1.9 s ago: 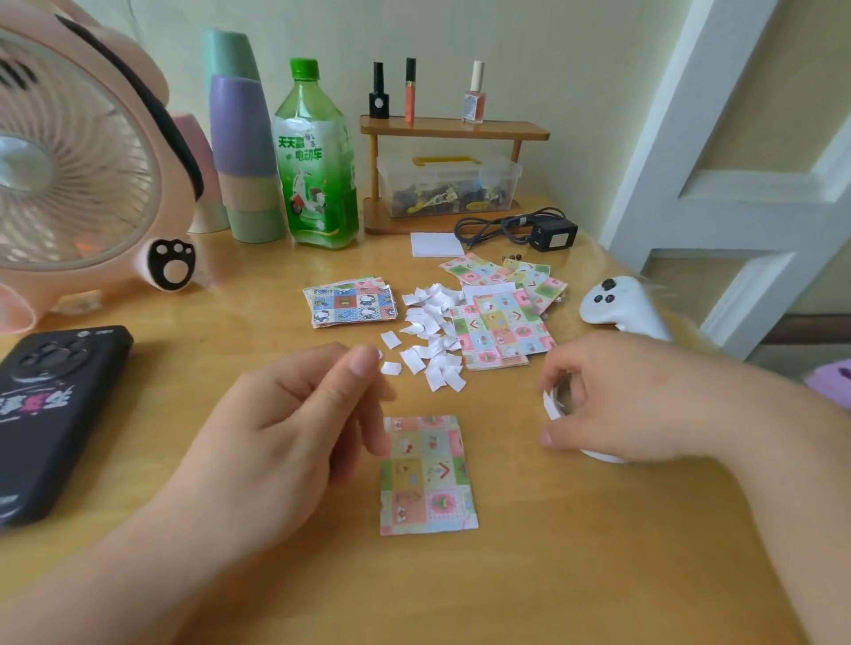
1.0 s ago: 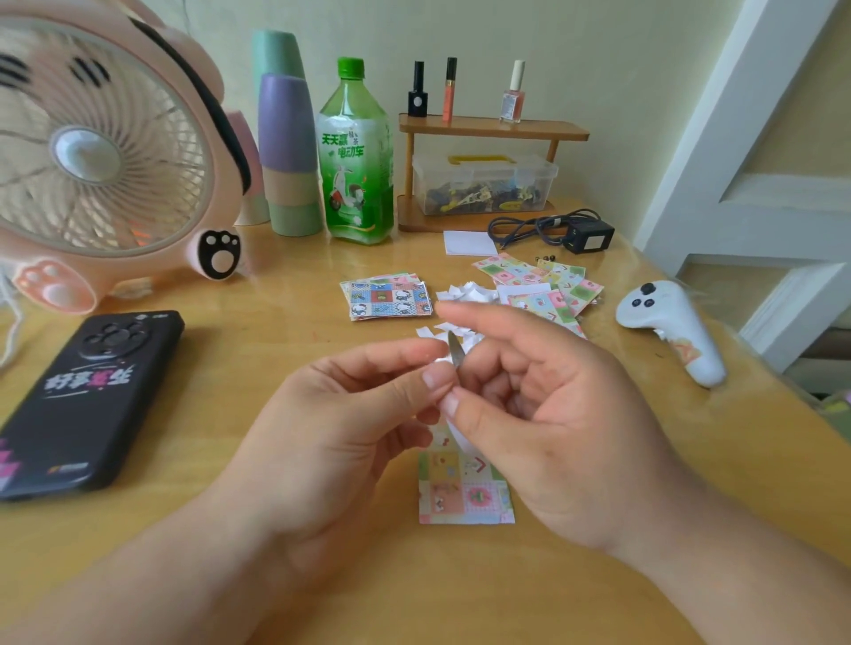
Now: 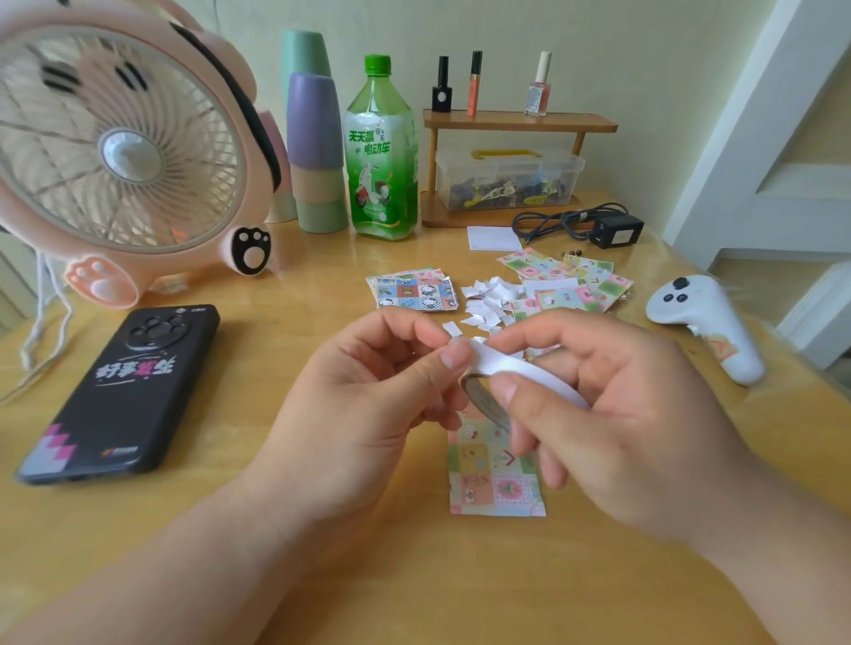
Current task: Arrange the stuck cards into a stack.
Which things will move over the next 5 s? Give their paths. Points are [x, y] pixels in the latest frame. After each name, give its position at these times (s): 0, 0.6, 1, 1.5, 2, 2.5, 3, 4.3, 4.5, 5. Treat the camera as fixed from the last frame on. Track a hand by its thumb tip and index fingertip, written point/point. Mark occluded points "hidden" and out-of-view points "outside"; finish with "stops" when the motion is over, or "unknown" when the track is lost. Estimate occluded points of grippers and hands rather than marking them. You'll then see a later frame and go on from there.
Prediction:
white tape roll: [524, 390] [516, 396] [516, 398] [509, 408] [505, 424] [504, 424] [481, 406] hidden hidden hidden
small piece of white tape: hidden hidden hidden hidden hidden hidden hidden [480, 368] [502, 368] [508, 360]
left hand: [468, 361]/[458, 354] [484, 347]/[503, 325] [483, 349]/[500, 323] [481, 343]/[501, 356] [477, 343]/[482, 353] [496, 347]/[478, 344] [443, 329]/[437, 329] [486, 393]/[489, 369] [491, 390]/[517, 354] [489, 408]/[532, 357]
right hand: [503, 381]/[491, 354] [492, 344]/[489, 366] [491, 344]/[487, 368] [487, 357]/[479, 378] [456, 360]/[468, 372] [468, 360]/[468, 384] [460, 389]/[466, 417] [499, 379]/[505, 394] [501, 368]/[498, 398] [506, 364]/[493, 385]

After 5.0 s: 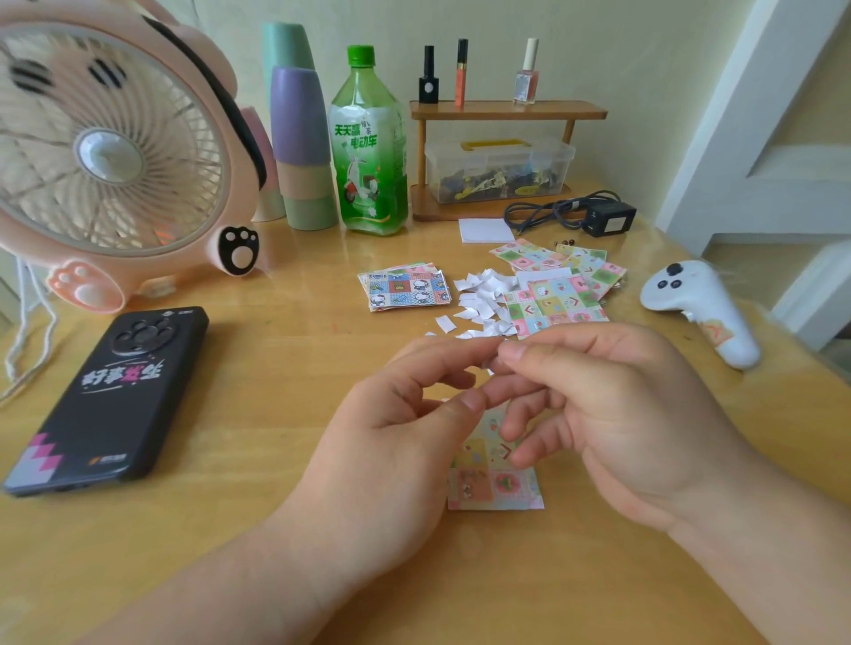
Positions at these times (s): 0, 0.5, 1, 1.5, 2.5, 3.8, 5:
small piece of white tape: [500, 352] [504, 351] [505, 352] [504, 352] [497, 362] [491, 347] [491, 369]
left hand: [483, 401]/[524, 348] [496, 405]/[527, 346] [501, 405]/[528, 347] [497, 407]/[531, 347] [487, 415]/[508, 361] [457, 442]/[512, 326] [438, 349]/[452, 338]
right hand: [499, 356]/[487, 378] [503, 360]/[488, 377] [499, 363]/[491, 381] [494, 364]/[489, 380] [496, 380]/[496, 389] [499, 366]/[477, 385] [498, 354]/[491, 376]

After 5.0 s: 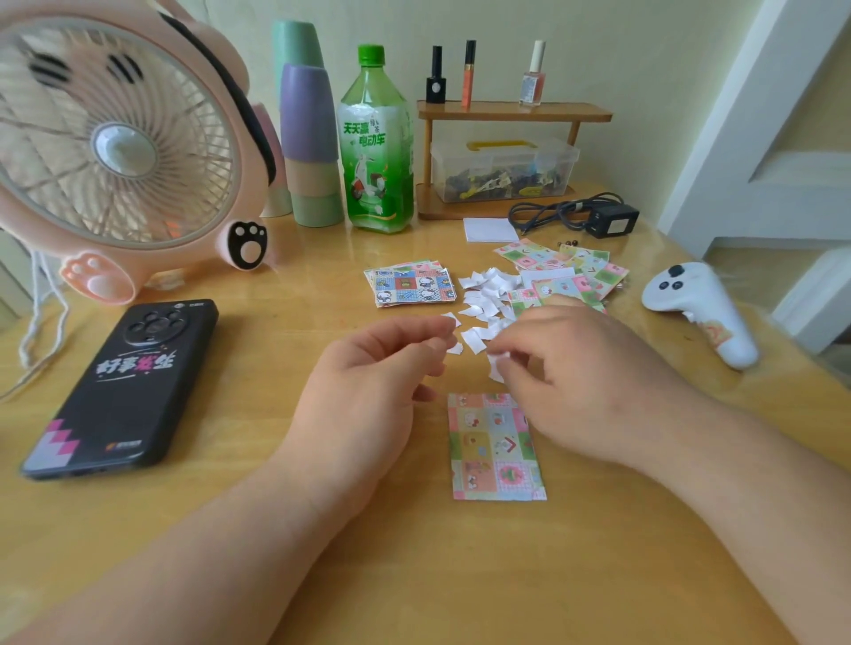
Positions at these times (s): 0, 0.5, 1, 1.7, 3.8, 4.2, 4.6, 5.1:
pink and green patterned card: [492, 447] [492, 447] [492, 447] [506, 411] [584, 402] [605, 409] [609, 404] [566, 404]
left hand: [445, 343]/[459, 333] [431, 414]/[489, 364] [425, 413]/[482, 367] [469, 374]/[461, 330] [504, 375]/[510, 359] [517, 382]/[536, 383] [510, 383]/[544, 363] [478, 400]/[500, 226]

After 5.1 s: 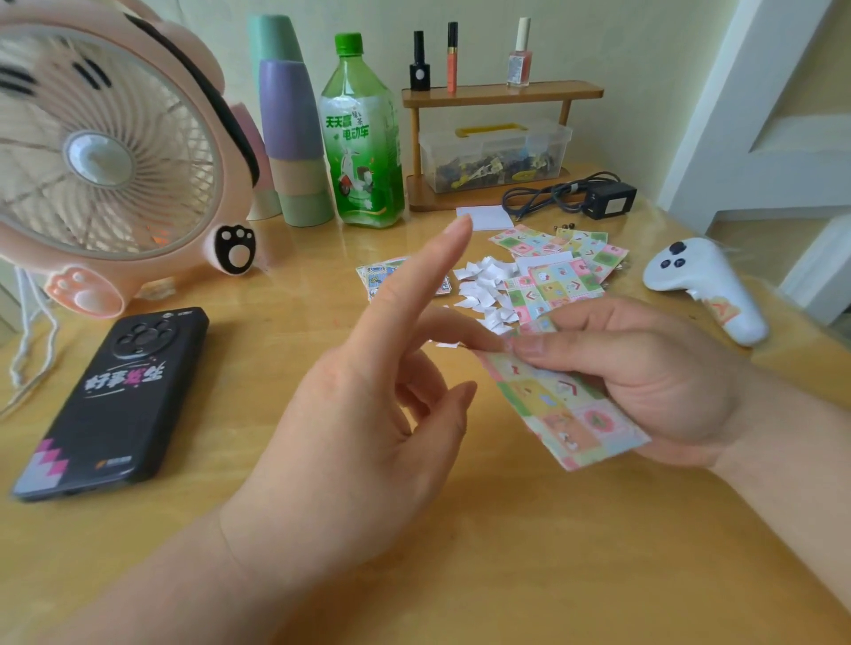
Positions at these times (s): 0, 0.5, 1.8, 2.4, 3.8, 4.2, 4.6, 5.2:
pink and green patterned card: [561, 398] [580, 439] [548, 495] [525, 457] [544, 404] [518, 471] [514, 479] [514, 479]
white tape roll: hidden hidden [672, 370] [672, 370] [672, 370] [672, 370] [672, 370] [589, 359]
left hand: [473, 396]/[481, 211] [478, 420]/[541, 261] [459, 414]/[439, 288] [414, 329]/[417, 352] [449, 344]/[468, 308] [443, 315]/[422, 359] [510, 461]/[516, 346] [541, 461]/[516, 339]
right hand: [517, 356]/[503, 382] [528, 410]/[490, 402] [506, 448]/[513, 460] [481, 424]/[488, 383] [512, 330]/[521, 322] [470, 424]/[468, 382] [621, 307]/[618, 310] [583, 381]/[530, 294]

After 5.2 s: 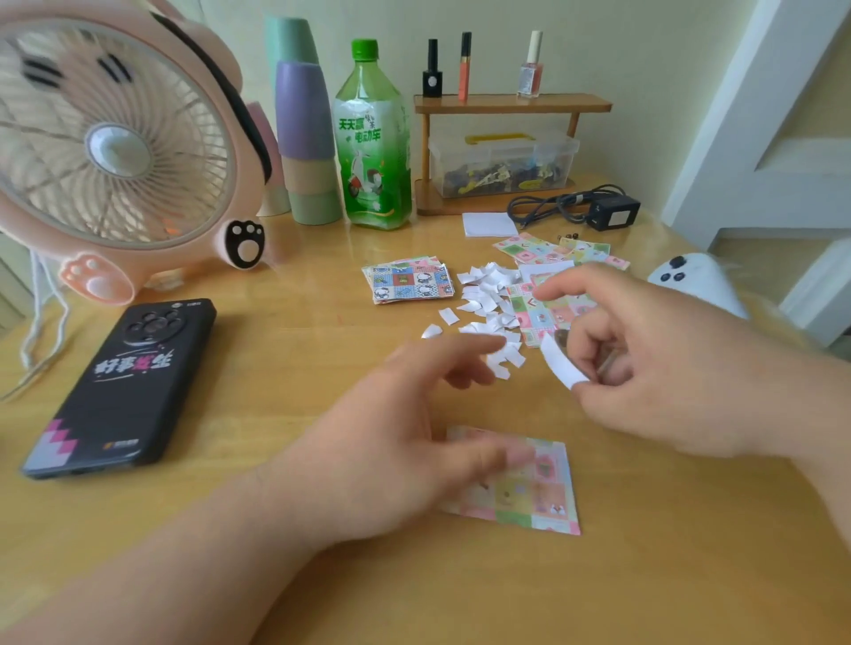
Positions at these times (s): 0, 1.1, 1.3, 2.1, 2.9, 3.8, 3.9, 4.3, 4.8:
white tape roll: [585, 364] [491, 385] [485, 385] [481, 378] [433, 366] [593, 347] [600, 371] [653, 385] [653, 385]
small piece of white tape: hidden hidden hidden hidden hidden [435, 327] [435, 333] [462, 334] [499, 336]
left hand: [535, 460]/[516, 343] [465, 348]/[452, 289] [483, 359]/[462, 281] [462, 319]/[466, 313] [454, 323]/[449, 319] [459, 349]/[455, 333] [460, 354]/[456, 340] [483, 341]/[474, 350] [489, 366]/[511, 336]
right hand: [579, 387]/[531, 299] [491, 333]/[470, 336] [493, 334]/[483, 345] [464, 329]/[469, 350] [443, 344]/[447, 379] [566, 352]/[586, 321] [570, 373]/[577, 293] [560, 346]/[571, 312] [473, 360]/[483, 388]

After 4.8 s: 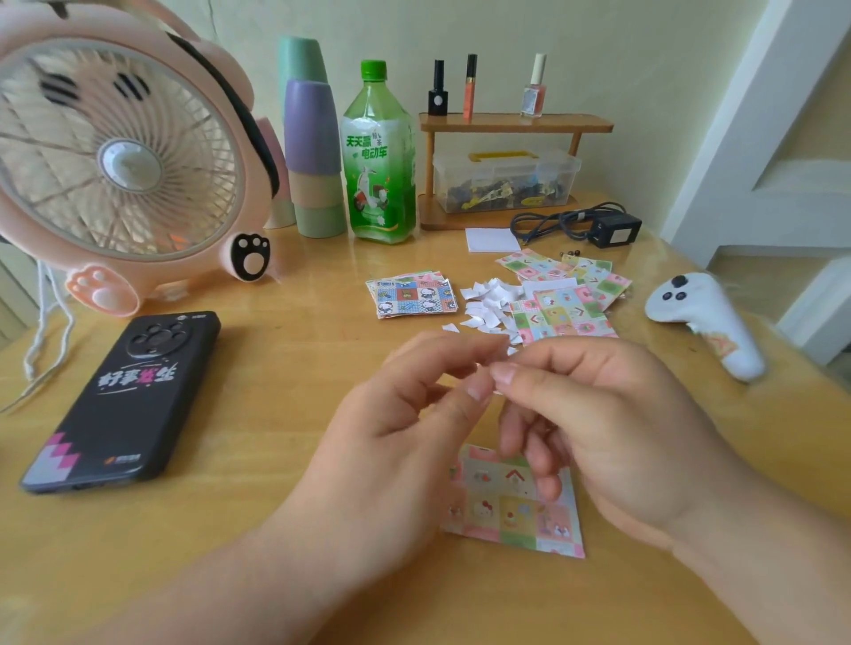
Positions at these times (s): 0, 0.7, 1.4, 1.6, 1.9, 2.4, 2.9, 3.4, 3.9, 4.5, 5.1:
pink and green patterned card: [512, 501] [512, 501] [512, 501] [512, 501] [512, 501] [512, 501] [512, 502] [506, 494] [532, 373] [551, 366] [547, 379]
small piece of white tape: [505, 356] [519, 345] [515, 360] [510, 364] [526, 372] [508, 368] hidden hidden hidden hidden hidden
left hand: [496, 387]/[517, 357] [493, 417]/[525, 339] [504, 423]/[529, 350] [496, 424]/[510, 354] [454, 396]/[457, 337] [412, 381]/[427, 342] [481, 449]/[498, 388] [488, 447]/[481, 373] [478, 422]/[442, 339] [462, 401]/[455, 319] [493, 400]/[489, 343]
right hand: [479, 380]/[489, 408] [510, 359]/[497, 381] [518, 370]/[513, 390] [526, 375]/[519, 399] [547, 375]/[546, 401] [515, 363]/[545, 381] [488, 497]/[507, 451] [488, 491]/[490, 437] [510, 368]/[493, 342] [515, 378]/[521, 398] [533, 369]/[538, 398]

